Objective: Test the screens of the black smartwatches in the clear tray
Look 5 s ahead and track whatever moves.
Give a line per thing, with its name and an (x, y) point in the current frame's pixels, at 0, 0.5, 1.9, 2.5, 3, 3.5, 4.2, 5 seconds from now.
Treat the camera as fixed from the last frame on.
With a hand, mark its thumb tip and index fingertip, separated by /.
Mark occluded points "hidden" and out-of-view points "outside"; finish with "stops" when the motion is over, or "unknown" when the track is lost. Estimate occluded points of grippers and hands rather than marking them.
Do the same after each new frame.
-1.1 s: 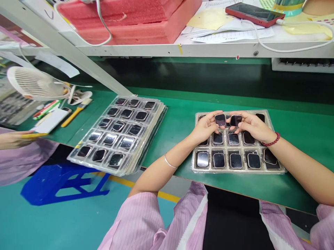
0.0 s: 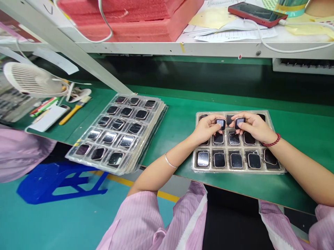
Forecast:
left hand: (224, 126)/(225, 119) (224, 126)/(225, 120) (224, 128)/(224, 118) (222, 118)/(225, 118) (223, 127)/(225, 116) (224, 125)/(225, 121) (223, 127)/(226, 121) (223, 130)/(224, 118)

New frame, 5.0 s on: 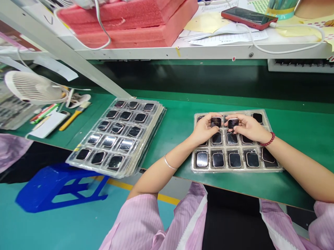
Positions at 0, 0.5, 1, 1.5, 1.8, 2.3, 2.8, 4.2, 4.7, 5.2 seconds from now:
left hand: (221, 130)/(221, 118) (221, 127)/(221, 119) (220, 130)/(222, 117) (220, 128)/(222, 118) (220, 128)/(221, 118) (223, 127)/(222, 119) (222, 120)/(222, 122) (221, 129)/(222, 120) stops

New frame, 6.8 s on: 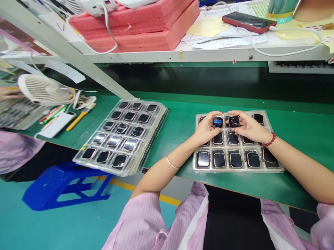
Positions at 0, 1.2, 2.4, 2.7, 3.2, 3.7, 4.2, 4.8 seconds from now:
black smartwatch: (218, 122) (222, 123) (223, 124) (223, 124) (223, 124) (222, 124) (222, 124) (235, 150)
black smartwatch: (234, 122) (241, 122) stops
left hand: (225, 130)/(224, 115) (225, 129)/(227, 118) (224, 131)/(228, 119) (224, 131)/(228, 119) (224, 130)/(228, 119) (223, 131)/(228, 119) (223, 131)/(228, 119) (222, 163)/(251, 140)
right hand: (235, 132)/(229, 115) (235, 128)/(234, 120) (235, 130)/(232, 122) (235, 127)/(232, 122) (235, 130)/(231, 122) (236, 130)/(232, 122) stops

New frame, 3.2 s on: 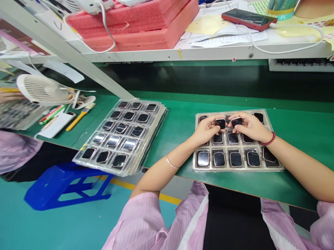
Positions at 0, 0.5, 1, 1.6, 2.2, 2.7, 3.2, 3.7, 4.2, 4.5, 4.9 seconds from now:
black smartwatch: (220, 124) (220, 124) (220, 123) (232, 149) (219, 121) (224, 121) (222, 122) stops
black smartwatch: (237, 123) (238, 122) (237, 123) (238, 123) hidden (266, 157) (245, 122) (250, 120) (257, 118) (242, 120) (240, 122)
left hand: (222, 129)/(226, 118) (221, 131)/(226, 118) (221, 131)/(226, 118) (218, 163)/(248, 139) (224, 142)/(228, 114) (233, 126)/(227, 117) (227, 124)/(228, 117) unknown

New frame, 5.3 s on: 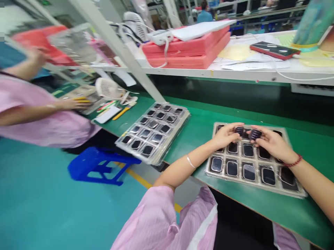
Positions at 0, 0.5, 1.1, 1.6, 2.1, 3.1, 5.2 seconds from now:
black smartwatch: (239, 131) (245, 137) (241, 134) (245, 133) (237, 134) (233, 132) hidden
black smartwatch: (255, 135) (252, 136) (247, 138) (248, 139) (254, 138) hidden hidden
black smartwatch: (278, 134) (278, 134) (278, 134) (278, 134) (278, 134) (277, 138) (264, 136)
left hand: (242, 137)/(245, 125) (243, 143)/(247, 124) (245, 141)/(244, 127) (247, 142)/(245, 129) (242, 140)/(243, 128) (266, 140)/(264, 133) (247, 137)/(248, 131)

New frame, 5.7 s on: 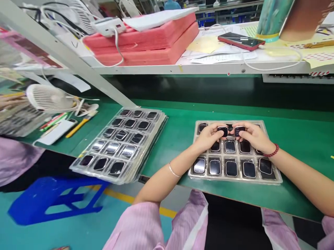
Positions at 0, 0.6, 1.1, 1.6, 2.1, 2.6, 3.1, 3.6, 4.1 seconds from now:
black smartwatch: (240, 131) (240, 133) (246, 132) (244, 132) (240, 132) (237, 133) (240, 130) (239, 132) (239, 135)

